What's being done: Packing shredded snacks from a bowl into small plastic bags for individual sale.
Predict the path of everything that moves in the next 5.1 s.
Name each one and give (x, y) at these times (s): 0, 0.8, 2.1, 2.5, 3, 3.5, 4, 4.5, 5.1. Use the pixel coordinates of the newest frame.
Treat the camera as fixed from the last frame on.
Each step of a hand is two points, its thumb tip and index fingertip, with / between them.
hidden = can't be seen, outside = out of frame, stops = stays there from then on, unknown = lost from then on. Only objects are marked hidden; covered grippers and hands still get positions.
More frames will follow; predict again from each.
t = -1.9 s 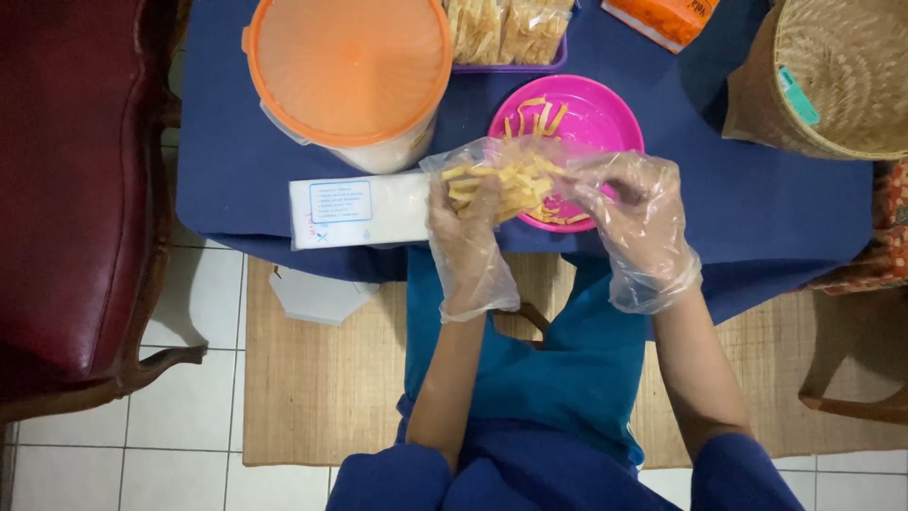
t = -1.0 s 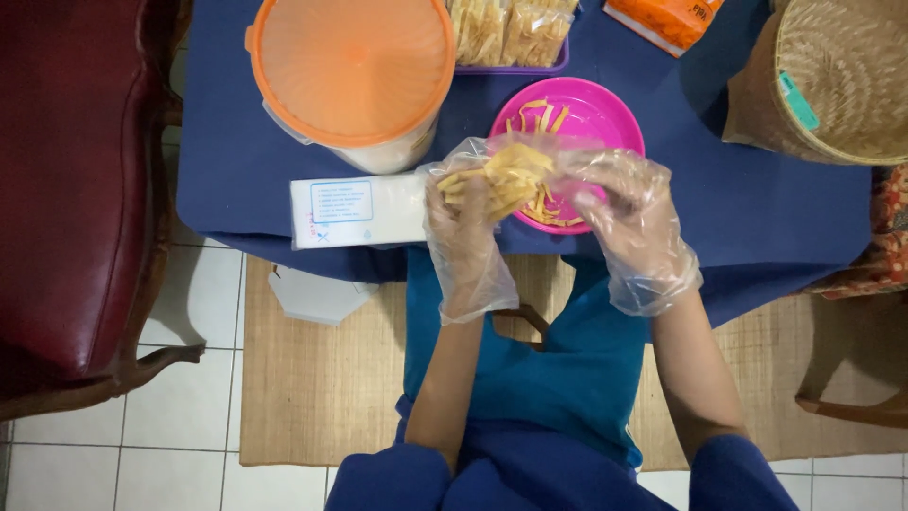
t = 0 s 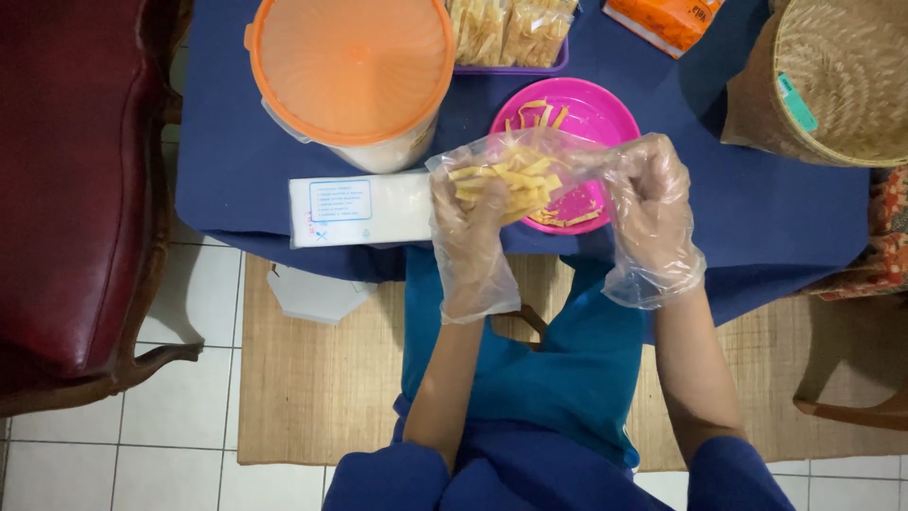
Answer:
clear plastic bag of snack sticks: (522, 173) (532, 175) (580, 186) (573, 173) (555, 166) (560, 171) (576, 182) (557, 181) (552, 185)
left hand: (516, 176)/(481, 160) (509, 181)/(476, 150) (559, 237)/(485, 136) (559, 205)/(506, 155) (523, 202)/(467, 158) (519, 192)/(476, 162) (504, 189)/(505, 179) (484, 185)/(475, 159) (489, 180)/(477, 159)
right hand: (609, 165)/(619, 177) (570, 171)/(584, 173) (673, 130)/(654, 147) (669, 130)/(659, 154) (650, 154)/(651, 156) (663, 151)/(663, 164) (697, 134)/(718, 151) (649, 160)/(665, 154) (623, 177)/(660, 200)

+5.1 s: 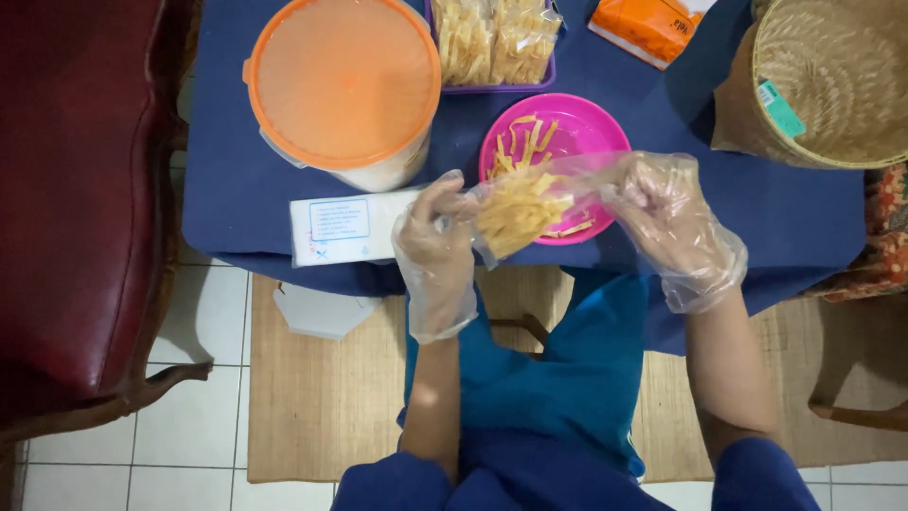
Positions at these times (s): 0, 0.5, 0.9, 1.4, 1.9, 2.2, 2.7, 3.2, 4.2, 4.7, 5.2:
clear plastic bag of snack sticks: (536, 202) (529, 203) (528, 211) (529, 218) (530, 214) (541, 205) (538, 188) (532, 189) (471, 162) (454, 161) (464, 162)
left hand: (476, 199)/(463, 179) (473, 198)/(449, 176) (458, 192)/(446, 187) (463, 203)/(453, 195) (459, 201)/(451, 190) (453, 195)/(456, 187) (520, 203)/(499, 176) (513, 196)/(487, 175) (447, 189)/(452, 174) (423, 188)/(425, 176) (436, 185)/(437, 172)
right hand: (603, 192)/(641, 213) (599, 208)/(632, 230) (604, 214)/(629, 240) (617, 230)/(629, 242) (596, 200)/(595, 216) (629, 163)/(602, 178) (649, 172)/(618, 175) (545, 199)/(551, 176) (596, 161)/(604, 163) (530, 183)/(531, 175) (541, 184)/(542, 179)

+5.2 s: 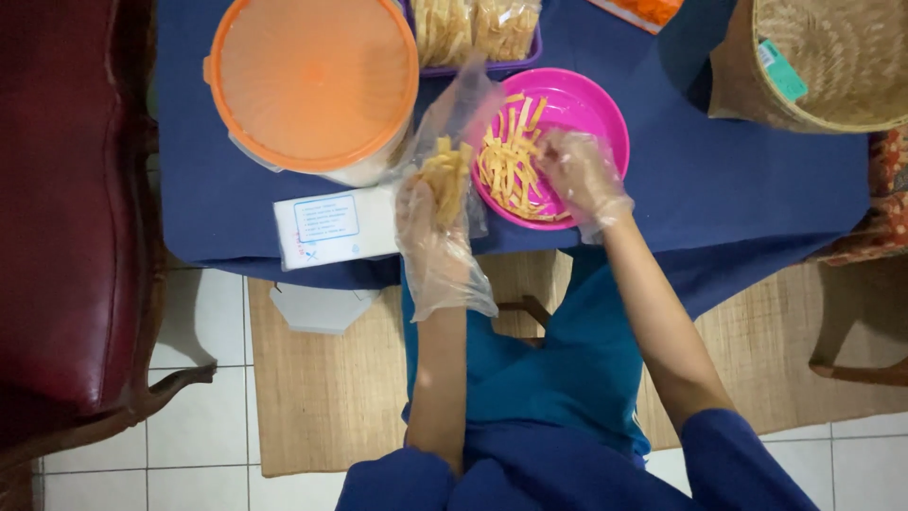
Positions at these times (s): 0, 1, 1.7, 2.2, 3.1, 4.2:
clear plastic bag of snack sticks: (450, 153) (542, 180) (530, 182) (534, 183) (536, 188) (527, 191)
yellow snack stick: hidden (572, 151) (552, 168) hidden hidden hidden
left hand: (422, 180)/(421, 165) (498, 194)/(482, 169) (515, 199)/(490, 173) stops
right hand: (533, 167)/(533, 161) (603, 141)/(630, 147) (578, 176)/(583, 170) (601, 166)/(588, 163) (586, 178)/(591, 169) (564, 203)/(564, 161)

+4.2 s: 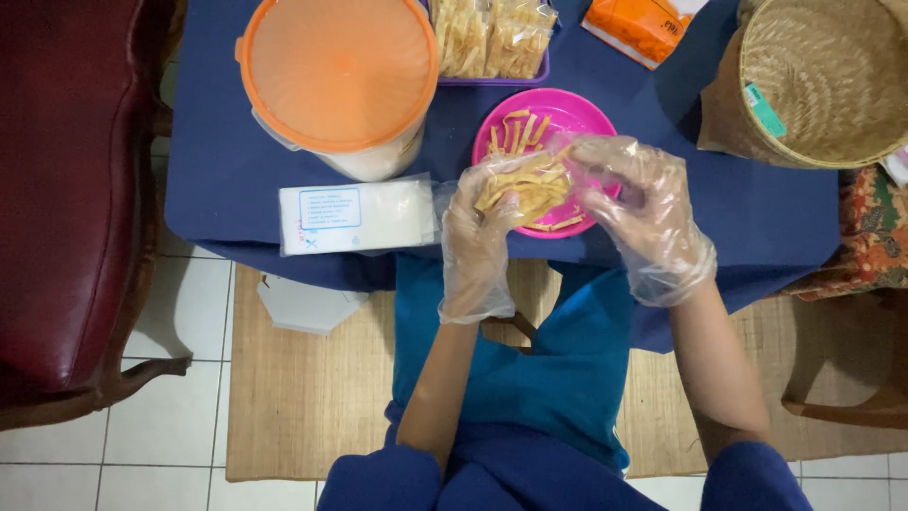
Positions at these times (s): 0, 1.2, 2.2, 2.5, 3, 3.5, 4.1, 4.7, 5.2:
clear plastic bag of snack sticks: (533, 183) (530, 188) (560, 190) (547, 191) (551, 191) (551, 185) (500, 151) (461, 151) (485, 149)
left hand: (519, 194)/(503, 167) (458, 176)/(480, 158) (534, 181)/(532, 183) (487, 194)/(499, 184) (482, 193)/(493, 173) (512, 191)/(502, 170) (460, 172)/(455, 148) (443, 162)/(415, 155) (453, 174)/(433, 149)
right hand: (568, 194)/(570, 157) (577, 178)/(583, 186) (619, 146)/(608, 153) (625, 168)/(617, 167) (621, 160)/(607, 170) (628, 169)/(619, 161) (622, 145)/(623, 131) (527, 181)/(526, 173) (577, 150)/(581, 140)

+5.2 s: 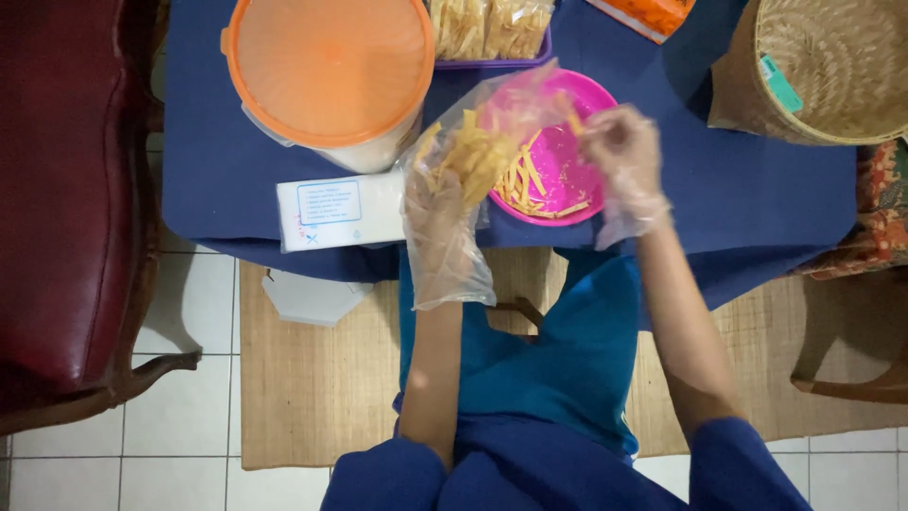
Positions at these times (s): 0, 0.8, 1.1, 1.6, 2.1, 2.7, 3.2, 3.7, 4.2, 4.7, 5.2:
clear plastic bag of snack sticks: (485, 138) (548, 165) (548, 168) (545, 171) (542, 177) (520, 155) (465, 133) (505, 137) (542, 154) (582, 185) (582, 181)
yellow snack stick: (570, 115) (600, 129) (580, 146) (559, 153) hidden hidden hidden hidden hidden hidden hidden
yellow snack stick: hidden hidden hidden hidden hidden hidden hidden hidden (682, 137) (638, 159) (595, 155)
left hand: (453, 165)/(431, 139) (515, 189)/(484, 144) (531, 192)/(496, 144) (525, 194)/(491, 144) (529, 196)/(496, 147) (474, 173)/(457, 147) (455, 153)/(426, 165) (486, 163)/(448, 142) (499, 175)/(476, 136) (544, 194)/(528, 152) (559, 195)/(537, 146)
right hand: (581, 135)/(585, 124) (636, 131)/(654, 143) (607, 148)/(630, 150) (636, 174)/(591, 155) (590, 179)/(585, 176) (597, 162)/(609, 153) (536, 182)/(542, 175) (562, 177)/(558, 174) (708, 140)/(721, 144) (670, 168)/(694, 166) (634, 161)/(652, 152)

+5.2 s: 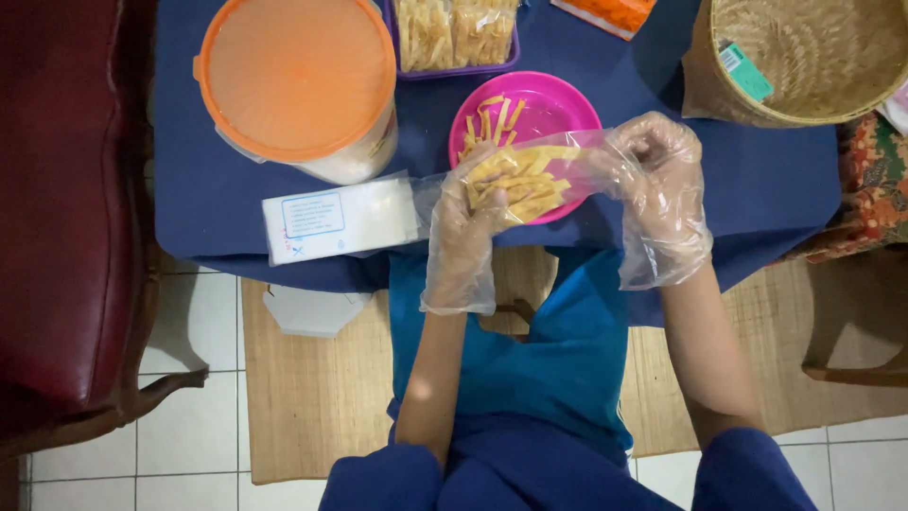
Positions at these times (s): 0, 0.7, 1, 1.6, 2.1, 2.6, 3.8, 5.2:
clear plastic bag of snack sticks: (536, 177) (514, 178) (509, 180) (507, 187) (514, 168) (464, 137) (480, 152) (521, 177)
yellow snack stick: (549, 152) (519, 148) hidden hidden hidden hidden hidden hidden
left hand: (511, 193)/(490, 147) (508, 191)/(481, 147) (498, 192)/(481, 147) (494, 200)/(482, 143) (477, 183)/(468, 153) (424, 172)/(423, 160) (447, 172)/(423, 152) (493, 177)/(479, 155)
right hand: (585, 156)/(604, 145) (560, 183)/(557, 152) (544, 189)/(553, 178) (551, 198)/(558, 210) (569, 176)/(587, 178) (615, 106)/(645, 114) (507, 161)/(515, 131) (604, 152)/(644, 155)

